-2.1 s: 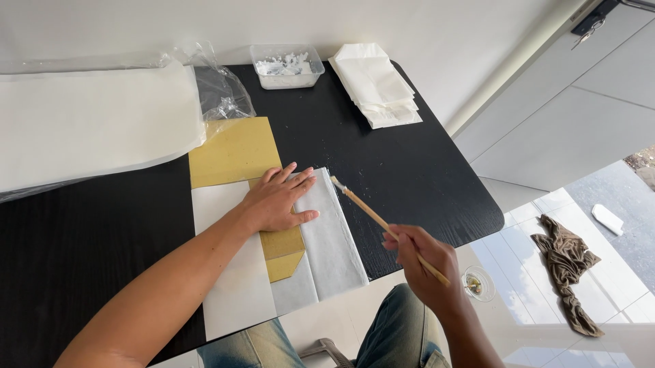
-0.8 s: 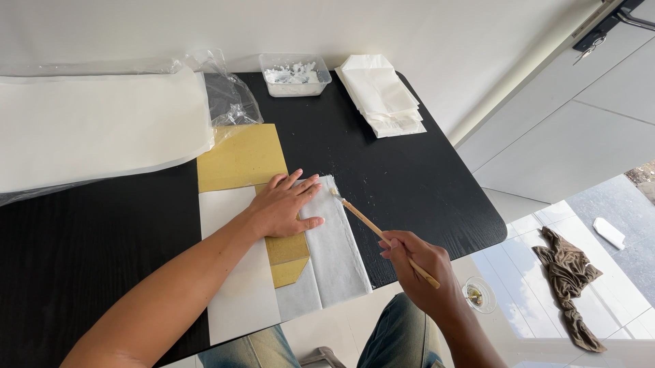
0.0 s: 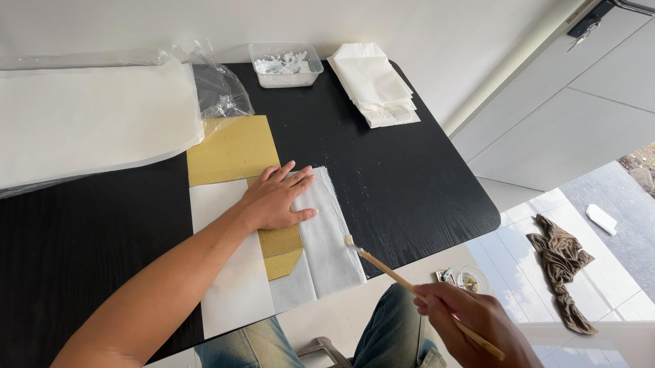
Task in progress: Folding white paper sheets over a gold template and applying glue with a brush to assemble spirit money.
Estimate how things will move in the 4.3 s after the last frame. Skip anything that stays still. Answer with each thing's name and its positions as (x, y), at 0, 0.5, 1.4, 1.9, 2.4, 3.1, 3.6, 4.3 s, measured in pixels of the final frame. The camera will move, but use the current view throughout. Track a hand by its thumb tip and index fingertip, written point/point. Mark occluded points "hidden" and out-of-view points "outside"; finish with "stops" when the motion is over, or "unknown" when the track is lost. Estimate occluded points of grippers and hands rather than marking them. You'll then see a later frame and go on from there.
wooden glue brush: (422, 295) (452, 309) (368, 214) (381, 236) (431, 310) (382, 221) (368, 218) (413, 203)
right hand: (427, 298)/(411, 296) (493, 334)/(475, 329) (377, 222)/(366, 213) (390, 242)/(377, 236) (458, 320)/(435, 312) (394, 234)/(381, 223) (379, 228)/(366, 221) (415, 219)/(419, 205)

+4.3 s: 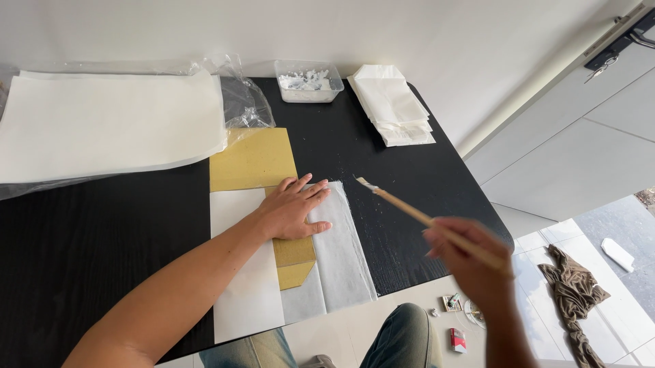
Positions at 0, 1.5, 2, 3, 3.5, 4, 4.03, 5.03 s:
wooden glue brush: (430, 222) (373, 147) (368, 128) (397, 134) (415, 280) (427, 302) (427, 304) (443, 311)
right hand: (431, 238)/(436, 224) (370, 127)/(374, 146) (366, 110)/(370, 127) (407, 129)/(410, 151) (419, 303)/(418, 284) (424, 313)/(417, 303) (425, 317)/(417, 306) (445, 322)/(446, 311)

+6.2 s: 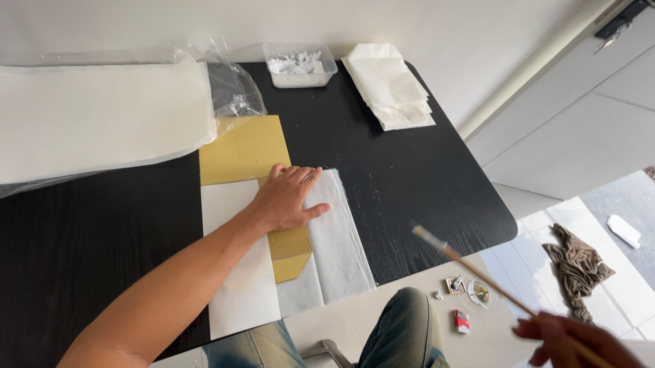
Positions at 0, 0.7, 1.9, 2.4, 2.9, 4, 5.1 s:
wooden glue brush: (509, 296) (364, 73) (341, 77) stops
white paper sheet folded around the gold template: (287, 250) (274, 202) (287, 257) stops
left hand: (329, 206)/(320, 169) (325, 206)/(316, 169) (327, 202)/(313, 178) (325, 197)/(313, 172) (316, 181)/(312, 171) (301, 172)/(301, 145) (296, 165)/(306, 148)
right hand: (550, 297)/(544, 304) (369, 69)/(362, 72) (353, 327)/(344, 318) (346, 300)/(341, 311) (337, 286)/(336, 322) (331, 294)/(329, 288) (365, 212)/(320, 208)

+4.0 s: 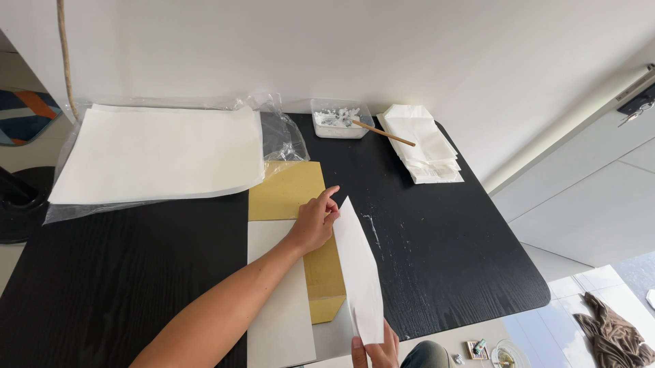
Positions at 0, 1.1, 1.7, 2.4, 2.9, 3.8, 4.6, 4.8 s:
white paper sheet folded around the gold template: (317, 286) (321, 289) (322, 283) (318, 283) (298, 285) stops
left hand: (336, 213)/(339, 189) (336, 208)/(347, 193) (280, 288)/(272, 248) (305, 304)/(283, 238) (303, 327)/(279, 236) (286, 270)/(281, 237) (307, 272)/(298, 243) (308, 272)/(302, 233)
right hand: (358, 337)/(356, 330) (397, 257)/(353, 249) (395, 256)/(358, 247) (390, 254)/(353, 248) (360, 249)/(320, 237) (341, 273)/(303, 267) (282, 351)/(296, 303) (285, 341)/(298, 291)

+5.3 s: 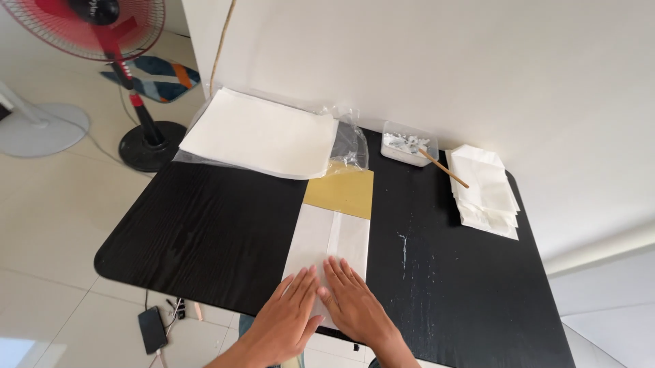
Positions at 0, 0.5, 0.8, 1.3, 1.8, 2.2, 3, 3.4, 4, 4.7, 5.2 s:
left hand: (322, 311)/(323, 275) (327, 347)/(329, 305) (326, 350)/(328, 307) (305, 337)/(300, 285) (310, 333)/(301, 279) (312, 333)/(299, 279) (306, 331)/(309, 277) (307, 324)/(309, 277) (315, 302)/(314, 271) (315, 262)/(320, 251) (317, 254)/(321, 256)
right hand: (320, 288)/(325, 260) (326, 248)/(332, 222) (326, 235)/(334, 210) (306, 347)/(318, 302) (310, 308)/(328, 267) (307, 342)/(322, 294) (309, 333)/(329, 277) (318, 333)/(338, 291) (345, 311)/(346, 279) (339, 274)/(352, 263) (351, 274)/(355, 252)

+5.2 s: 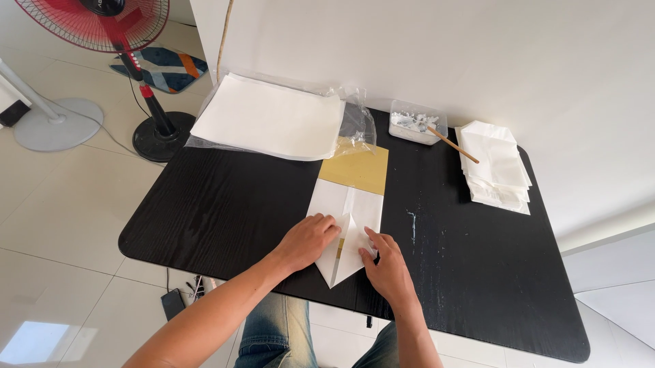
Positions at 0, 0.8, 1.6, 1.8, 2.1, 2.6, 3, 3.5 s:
left hand: (328, 233)/(332, 234) (328, 249)/(351, 241) (336, 242)/(345, 222) (338, 248)/(348, 224) (339, 263)/(350, 222) (335, 285)/(348, 216) (337, 289)/(348, 218) (351, 246)/(350, 212)
right hand: (363, 250)/(366, 229) (352, 256)/(359, 230) (344, 261)/(360, 227) (343, 266)/(359, 227) (338, 278)/(359, 225) (336, 284)/(354, 217) (331, 286)/(352, 217) (335, 288)/(352, 212)

